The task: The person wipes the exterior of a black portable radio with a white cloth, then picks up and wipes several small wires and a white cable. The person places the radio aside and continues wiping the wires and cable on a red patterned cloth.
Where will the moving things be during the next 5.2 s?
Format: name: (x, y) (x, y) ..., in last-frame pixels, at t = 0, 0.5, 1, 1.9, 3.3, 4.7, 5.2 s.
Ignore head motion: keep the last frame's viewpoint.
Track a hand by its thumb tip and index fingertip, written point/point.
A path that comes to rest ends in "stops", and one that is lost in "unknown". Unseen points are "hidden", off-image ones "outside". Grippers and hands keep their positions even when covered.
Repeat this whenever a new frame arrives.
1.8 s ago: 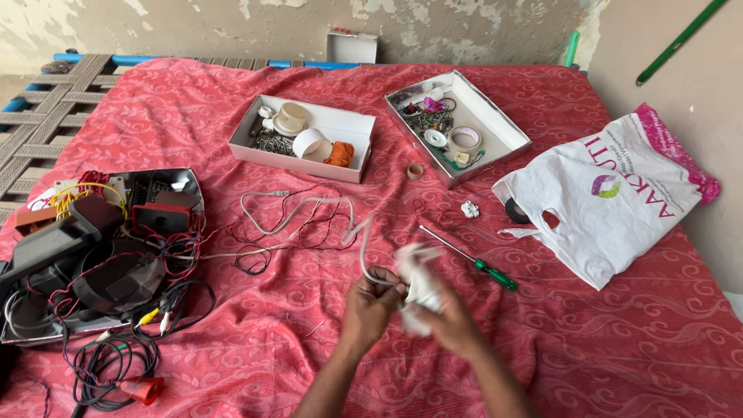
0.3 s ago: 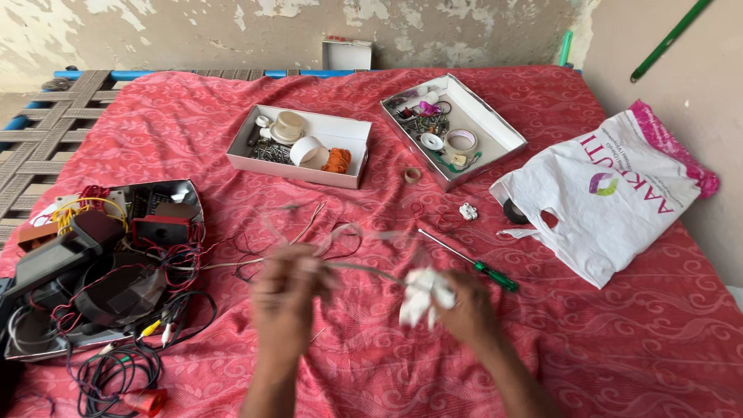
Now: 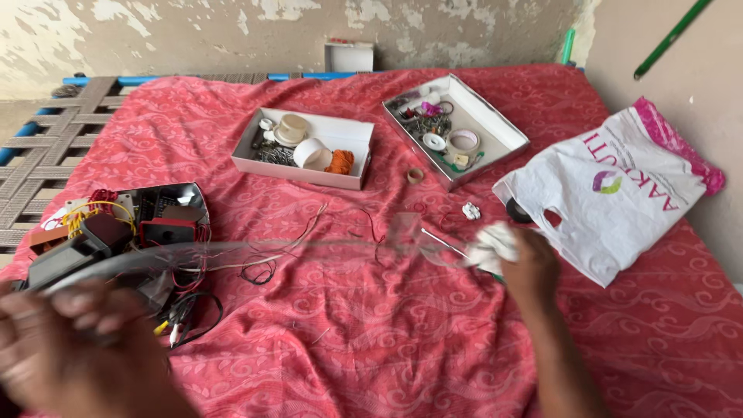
grey-white cable: (290, 245) (305, 297) (297, 298) (347, 273) (511, 307) (492, 294) (377, 322)
white wiping cloth: (492, 247) (595, 266) (549, 277) (387, 319) (546, 301) stops
left hand: (37, 301)/(55, 301) outside (3, 330)/(14, 317) (368, 276)/(382, 284) (362, 275)/(375, 259) (377, 269)/(387, 290) (343, 259)/(352, 255)
right hand: (501, 246)/(505, 232) (602, 261)/(619, 252) (556, 255)/(561, 260) (392, 312)/(392, 287) (379, 293)/(366, 279) (402, 269)/(404, 270) (395, 331)/(391, 323)

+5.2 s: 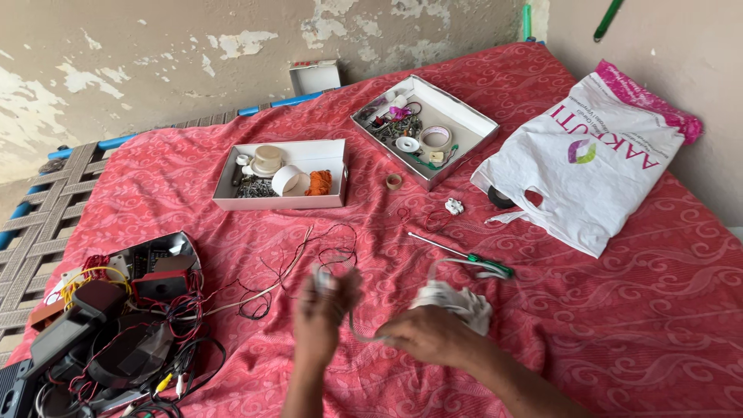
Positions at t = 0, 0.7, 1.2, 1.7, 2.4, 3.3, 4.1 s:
grey-white cable: (369, 337) (379, 333) (282, 281) (380, 331) (360, 295) (373, 299) (385, 348)
left hand: (326, 280)/(336, 274) (376, 329)/(372, 344) (239, 278)/(257, 280) (373, 312)/(378, 331) (335, 290)/(345, 299) (358, 290)/(367, 299) (368, 332)/(376, 305)
right hand: (390, 342)/(386, 335) (386, 322)/(388, 313) (393, 300)/(387, 300) (383, 314)/(381, 301) (379, 300)/(373, 292) (378, 299)/(371, 289) (383, 322)/(376, 307)

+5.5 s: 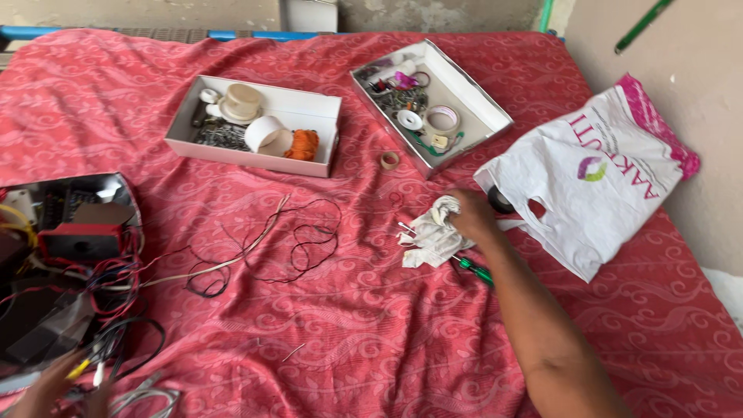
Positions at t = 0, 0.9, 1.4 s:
white wiping cloth: (433, 236) (362, 303) (480, 308)
small white crumpled clump: hidden (358, 285) (380, 253)
left hand: (102, 387)/(86, 376) (351, 299)/(349, 286) (352, 287)/(346, 266)
right hand: (449, 213)/(448, 188) (382, 315)/(369, 299) (515, 291)/(513, 275)

